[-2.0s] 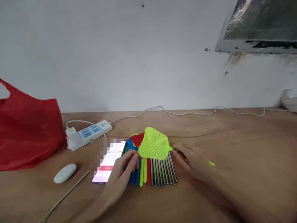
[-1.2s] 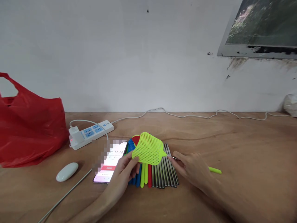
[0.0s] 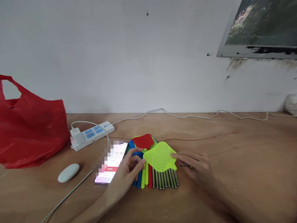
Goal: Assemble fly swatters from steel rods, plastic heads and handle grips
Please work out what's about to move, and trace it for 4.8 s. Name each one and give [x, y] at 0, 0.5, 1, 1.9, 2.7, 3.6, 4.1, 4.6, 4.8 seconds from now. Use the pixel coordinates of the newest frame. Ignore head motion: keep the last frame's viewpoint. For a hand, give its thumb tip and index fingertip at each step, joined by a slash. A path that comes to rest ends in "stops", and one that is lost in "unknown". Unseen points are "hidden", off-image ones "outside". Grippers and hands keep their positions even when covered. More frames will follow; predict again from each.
lime green swatter head: [160, 157] [155, 156] [142, 144] [139, 143] [138, 136] [143, 139] [148, 143] stops
steel telescopic rod: [187, 165] [180, 173] [179, 167] [180, 165] [179, 158] [181, 159] [182, 159] stops
lime green handle grip: [206, 166] [203, 162] [203, 166] [203, 166] [167, 176] [170, 182] [172, 181] stops
left hand: [146, 158]/[146, 155] [150, 173]/[156, 161] [136, 153]/[140, 146] [138, 152]/[140, 150] [141, 158]/[144, 151] [149, 156]/[149, 145] [149, 163]/[155, 149] [151, 169]/[159, 158] [149, 167]/[158, 155]
right hand: [183, 158]/[170, 157] [179, 165]/[163, 159] [177, 167]/[163, 155] [176, 165]/[170, 163] [184, 144]/[179, 154] [182, 144]/[178, 155] [183, 144]/[178, 154] stops

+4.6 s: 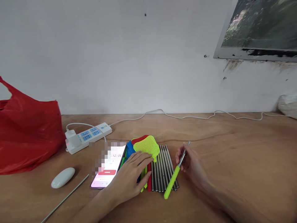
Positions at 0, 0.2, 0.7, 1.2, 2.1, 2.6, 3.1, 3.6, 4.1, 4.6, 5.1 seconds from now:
lime green swatter head: [147, 146] [146, 146] [145, 143] [141, 135] stops
steel telescopic rod: [181, 160] [182, 160] [182, 159] [177, 156] [180, 162] [181, 166] [169, 164] [161, 166] [158, 169] [160, 169] [161, 166]
lime green handle grip: [172, 182] [172, 182] [172, 182] [163, 169] [153, 162] [136, 163] [137, 166] [137, 161] stops
left hand: [149, 171]/[158, 160] [148, 170]/[157, 157] [147, 168]/[155, 155] [152, 171]/[155, 169] [147, 168]/[148, 172] [138, 169]/[132, 179] [148, 168]/[143, 176] [149, 175]/[144, 183] [150, 172]/[146, 177] [147, 172]/[146, 180] [149, 172]/[147, 179]
right hand: [182, 144]/[178, 154] [182, 144]/[179, 154] [183, 143]/[179, 154] [182, 144]/[179, 153] [186, 142]/[184, 151] [183, 143]/[182, 153] [179, 148]/[174, 155] [175, 151]/[173, 156] [163, 166]/[162, 169] [164, 169]/[168, 179] [169, 163]/[172, 176]

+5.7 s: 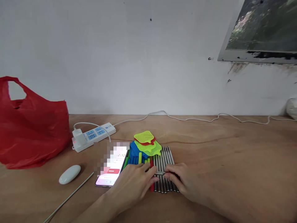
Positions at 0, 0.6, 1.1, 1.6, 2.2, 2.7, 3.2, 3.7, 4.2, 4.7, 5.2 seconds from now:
steel telescopic rod: [161, 173] [162, 177] [165, 180] [163, 182] [162, 180] [162, 183] [159, 185] [159, 186] [157, 186] [161, 181] [157, 183]
left hand: [153, 176]/[151, 179] [152, 179]/[146, 189] [154, 182]/[149, 190] [154, 185]/[150, 193] [149, 183]/[146, 193] [151, 185]/[148, 191] [145, 187]/[143, 195] [147, 188]/[144, 198] [142, 189]/[139, 196] [146, 184]/[144, 190] [149, 187]/[142, 193]
right hand: [164, 173]/[173, 183] [172, 177]/[181, 186] [177, 176]/[188, 189] [173, 182]/[177, 193] [178, 179]/[181, 191] [176, 189]/[178, 190] [177, 188]/[177, 193] [174, 188]/[175, 193] [180, 185]/[184, 191] [188, 180]/[191, 187] [189, 179]/[193, 188]

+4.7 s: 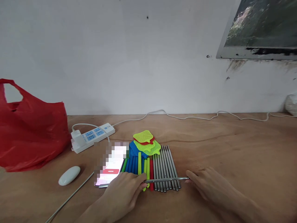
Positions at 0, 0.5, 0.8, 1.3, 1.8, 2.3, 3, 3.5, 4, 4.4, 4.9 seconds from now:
steel telescopic rod: [160, 180] [157, 182] [157, 176] [154, 187] [151, 186] [153, 189] [155, 188] [155, 185] [163, 181] [187, 164] [183, 165]
left hand: [145, 183]/[144, 189] [149, 186]/[142, 192] [137, 182]/[134, 189] [146, 190]/[140, 196] [143, 189]/[137, 196] [146, 191]/[139, 200] [150, 191]/[143, 197] [146, 192]/[146, 196] [159, 184]/[155, 189] [158, 187]/[162, 176] [158, 192]/[162, 174]
right hand: [188, 178]/[191, 185] [188, 178]/[192, 187] [200, 172]/[193, 176] [185, 184]/[187, 194] [185, 188]/[187, 194] [186, 185]/[184, 199] [178, 186]/[178, 200] [179, 180]/[184, 191] [177, 155]/[174, 163] [175, 141]/[176, 144] unknown

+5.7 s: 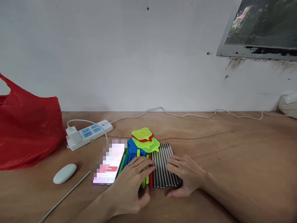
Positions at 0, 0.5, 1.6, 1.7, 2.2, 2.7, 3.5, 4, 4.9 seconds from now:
lime green swatter head: [142, 133] [142, 133] [142, 133] [142, 133] [142, 133] [142, 133] [140, 134] [146, 142] [154, 155]
red swatter head: [146, 139] [146, 139] [146, 139] [146, 139] [146, 139] [146, 139] [144, 141] [150, 149] [153, 141]
lime green swatter head: [148, 146] [148, 146] [148, 146] [148, 146] [148, 146] [148, 146] [145, 146] [148, 153] [147, 152]
left hand: [145, 190]/[161, 173] [139, 170]/[152, 164] [145, 166]/[136, 180] [143, 166]/[132, 179] [146, 168]/[131, 182] [145, 169]/[135, 181] [142, 163]/[133, 176] [142, 163]/[133, 176] [142, 159]/[143, 159]
right hand: [165, 200]/[169, 178] [161, 198]/[165, 178] [172, 150]/[180, 158] [174, 149]/[185, 159] [174, 157]/[188, 168] [171, 154]/[177, 162] [149, 143]/[145, 137] [154, 152]/[150, 148] [173, 153]/[166, 151]

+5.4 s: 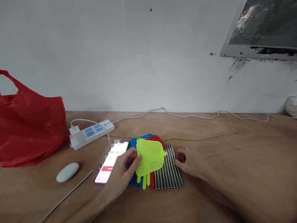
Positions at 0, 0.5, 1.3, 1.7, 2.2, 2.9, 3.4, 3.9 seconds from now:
lime green swatter head: [150, 156] [150, 159] [140, 155] [141, 155] [143, 156] [153, 134] [163, 126] [171, 126]
steel telescopic rod: [177, 165] [181, 161] [177, 156] [177, 156] [177, 159] [182, 149] [184, 163] [185, 163]
lime green handle grip: [139, 179] [139, 179] [139, 179] [139, 179] [139, 179] [139, 179] [140, 165] [148, 176]
left hand: [144, 157]/[143, 162] [143, 158]/[144, 160] [135, 149]/[135, 146] [136, 149]/[136, 148] [136, 151]/[138, 147] [133, 147]/[136, 149] [140, 166]/[134, 174] [144, 181]/[138, 185]
right hand: [177, 160]/[181, 163] [181, 159]/[184, 161] [182, 160]/[183, 164] [181, 160]/[182, 165] [177, 162]/[177, 167] [177, 149]/[173, 151] [175, 146]/[172, 154] [177, 145]/[176, 151]

